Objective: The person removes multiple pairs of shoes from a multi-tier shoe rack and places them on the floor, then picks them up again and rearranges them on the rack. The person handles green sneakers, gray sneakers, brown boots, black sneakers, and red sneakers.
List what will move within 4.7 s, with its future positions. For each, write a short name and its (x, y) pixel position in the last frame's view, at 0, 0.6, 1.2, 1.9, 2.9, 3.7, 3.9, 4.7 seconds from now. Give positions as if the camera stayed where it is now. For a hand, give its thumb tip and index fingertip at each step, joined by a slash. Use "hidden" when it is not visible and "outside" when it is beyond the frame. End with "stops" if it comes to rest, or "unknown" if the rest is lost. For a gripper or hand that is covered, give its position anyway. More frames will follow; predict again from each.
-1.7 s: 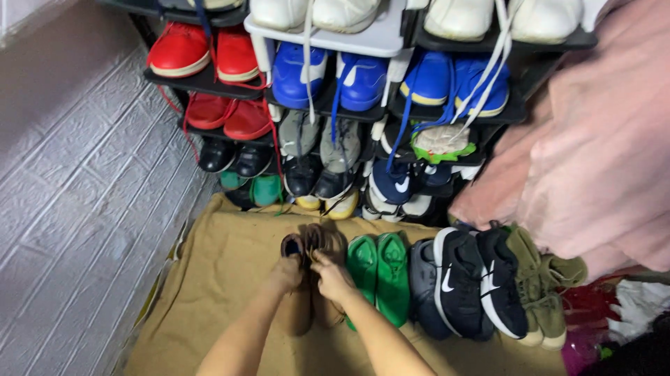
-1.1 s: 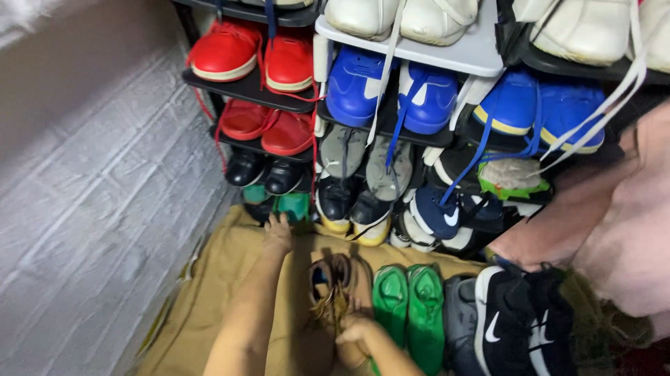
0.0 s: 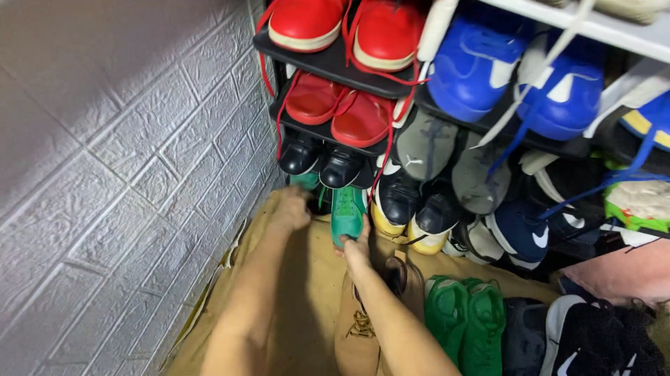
brown lace-up boot: (358, 326) (358, 326) (358, 326) (345, 360) (328, 346) stops
brown lace-up boot: (403, 295) (403, 295) (403, 295) (391, 348) (368, 355) stops
teal green sneaker: (304, 182) (311, 182) (274, 271) (263, 325) (237, 313) stops
teal green sneaker: (348, 214) (345, 221) (316, 278) (306, 316) (279, 298) stops
white and yellow sneaker: (388, 222) (388, 222) (388, 222) (388, 222) (388, 222) (380, 256) (379, 267) (172, 334)
white and yellow sneaker: (427, 239) (427, 239) (427, 239) (427, 239) (427, 239) (430, 275) (438, 288) (343, 315)
left hand: (306, 215)/(310, 194) (309, 185)/(305, 180) (252, 320)/(254, 312) (298, 336)/(309, 290) (372, 261)/(362, 250) (370, 260)/(362, 231) (367, 268)/(366, 248) (128, 341)/(150, 305)
right hand: (341, 237)/(363, 214) (332, 254)/(363, 237) (303, 331)/(332, 307) (347, 348)/(359, 324) (409, 278)/(406, 276) (438, 301)/(456, 286) (459, 324)/(471, 308) outside/(446, 353)

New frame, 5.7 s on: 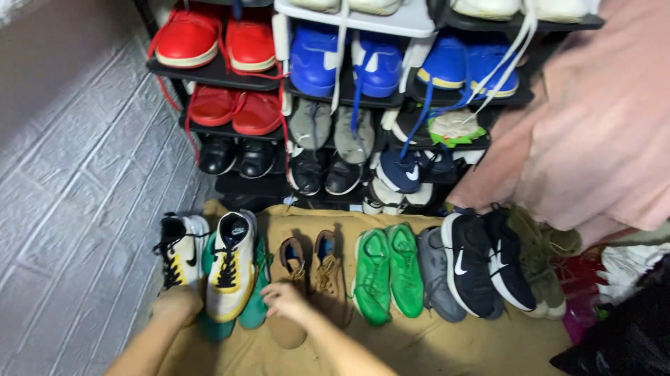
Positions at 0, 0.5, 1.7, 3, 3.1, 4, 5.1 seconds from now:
white and yellow sneaker: (182, 259) (194, 271) stops
white sneaker with black stripes: (386, 192) (386, 192) (396, 215) (355, 278) stops
white sneaker with black stripes: (419, 194) (419, 194) (442, 226) (392, 281) stops
navy and white sneaker: (399, 170) (399, 170) (399, 170) (399, 170) (399, 170) (408, 182) (420, 258)
navy and white sneaker: (439, 165) (439, 165) (439, 165) (439, 165) (439, 165) (444, 186) (455, 260)
left hand: (202, 290)/(192, 294) (374, 228)/(376, 218) (398, 218)/(400, 219) (388, 220)/(388, 228) (394, 209)/(389, 206) (410, 189)/(399, 181) (424, 294)/(420, 275)
right hand: (267, 300)/(260, 294) (413, 224)/(408, 217) (459, 247)/(458, 237) (419, 222)/(415, 215) (424, 207)/(417, 200) (452, 201)/(444, 202) (454, 289)/(456, 272)

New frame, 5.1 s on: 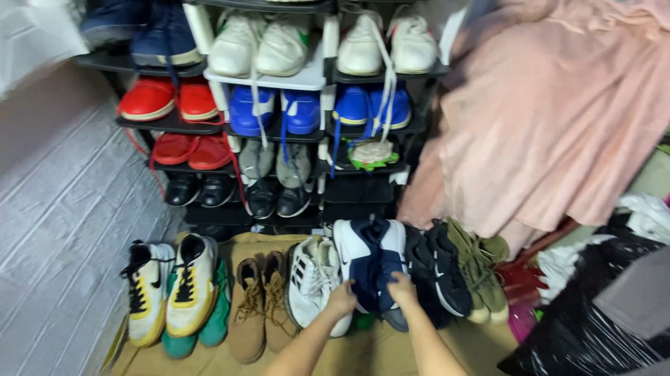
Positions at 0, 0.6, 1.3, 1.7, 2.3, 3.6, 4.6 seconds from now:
black leather sneaker with white swoosh: (261, 198) (261, 198) (259, 218) (230, 237) (186, 245) (225, 264) (226, 290)
black leather sneaker with white swoosh: (293, 201) (293, 201) (294, 216) (286, 232) (346, 229) (277, 257) (288, 272)
left hand: (354, 294)/(353, 277) (243, 213)/(234, 216) (253, 236)/(250, 231) (222, 271)/(232, 262) (198, 286)/(208, 271) (201, 294)/(199, 290) (211, 315)/(211, 303)
right hand: (386, 289)/(390, 274) (296, 226)/(291, 222) (292, 226)/(293, 228) (299, 252)/(299, 239) (331, 245)/(314, 242) (282, 291)/(285, 281) (275, 316)/(281, 293)

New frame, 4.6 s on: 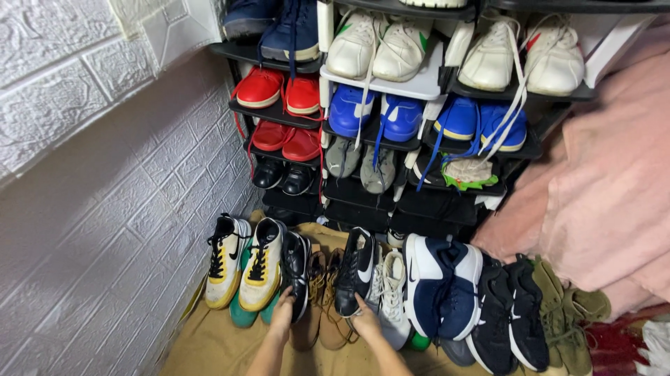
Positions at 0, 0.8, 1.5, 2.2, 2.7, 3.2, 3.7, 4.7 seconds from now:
black leather sneaker with white swoosh: (295, 274) (305, 277) (311, 282) stops
black leather sneaker with white swoosh: (356, 270) (365, 268) (370, 274) stops
black leather sneaker with white trim: (268, 172) (268, 172) (268, 172) (268, 172) (277, 178) (279, 187) (228, 205) (245, 276)
black leather sneaker with white trim: (297, 179) (297, 179) (297, 179) (297, 179) (308, 185) (325, 193) (289, 214) (277, 247)
left hand: (292, 298)/(291, 285) (310, 287)/(312, 277) (285, 256)/(289, 251) (290, 190)/(278, 172) (281, 184)/(291, 165) (287, 210)/(284, 182) (231, 270)/(235, 229) (243, 288)/(245, 276)
right hand: (350, 315)/(357, 293) (353, 298)/(350, 282) (336, 258)/(328, 244) (314, 203)/(306, 189) (308, 191)/(296, 180) (328, 225)/(311, 205) (297, 248)/(275, 220) (288, 295)/(263, 291)

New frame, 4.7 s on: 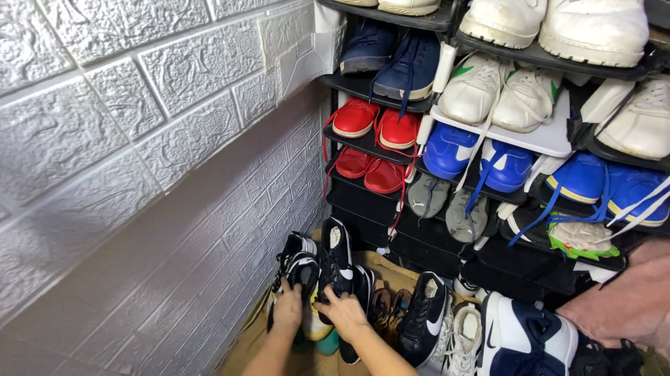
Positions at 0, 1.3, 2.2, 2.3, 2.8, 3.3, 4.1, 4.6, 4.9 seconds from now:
black leather sneaker with white trim: (296, 284) (293, 264) stops
black leather sneaker with white trim: (335, 263) (317, 255) (325, 260) stops
gray suede sneaker: (428, 195) (428, 195) (433, 203) (433, 205) (411, 220) (394, 275) (381, 294) stops
gray suede sneaker: (467, 215) (467, 215) (470, 219) (468, 219) (476, 229) (476, 250) (415, 300) (396, 299) (396, 299)
gray cloth pad with green trim: (582, 238) (582, 238) (582, 238) (582, 238) (582, 238) (582, 238) (582, 238) (553, 232) (542, 236)
left hand: (296, 296)/(298, 285) (333, 262)/(330, 238) (429, 202)/(427, 203) (426, 211)/(425, 214) (374, 238)/(381, 238) (369, 285)/(374, 284) (369, 328)/(369, 319) (406, 299)/(404, 280) (462, 297)/(457, 262)
right hand: (339, 315)/(316, 304) (452, 258)/(446, 251) (481, 220)/(475, 214) (480, 221)/(474, 214) (491, 248)/(486, 237) (506, 264)/(498, 244) (415, 345)/(437, 318) (545, 266)/(551, 233) (528, 255)/(532, 242)

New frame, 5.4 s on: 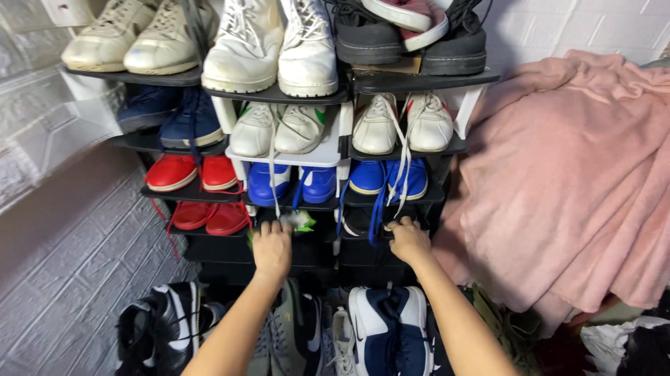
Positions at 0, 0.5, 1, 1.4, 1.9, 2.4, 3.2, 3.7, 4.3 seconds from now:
black running shoe with pale sole: (358, 220) (358, 220) (363, 223) (377, 258) outside (474, 337) (445, 335) (444, 351) (444, 351)
black running shoe with pale sole: (401, 219) (407, 220) (416, 235) (433, 249) outside (498, 338) (492, 343) (484, 332) (484, 332)
left hand: (285, 245)/(286, 234) (319, 241)/(302, 219) (367, 241)/(376, 224) (368, 297)/(395, 267) (366, 339)/(377, 334) outside/(486, 375) outside (350, 277)/(357, 272) (192, 263)/(189, 236)
right hand: (388, 246)/(384, 233) (403, 234)/(397, 220) (427, 264)/(424, 255) (461, 276)/(449, 257) (508, 353)/(495, 324) outside/(506, 361) (475, 369)/(474, 345) (426, 284)/(418, 277) (241, 259)/(230, 253)

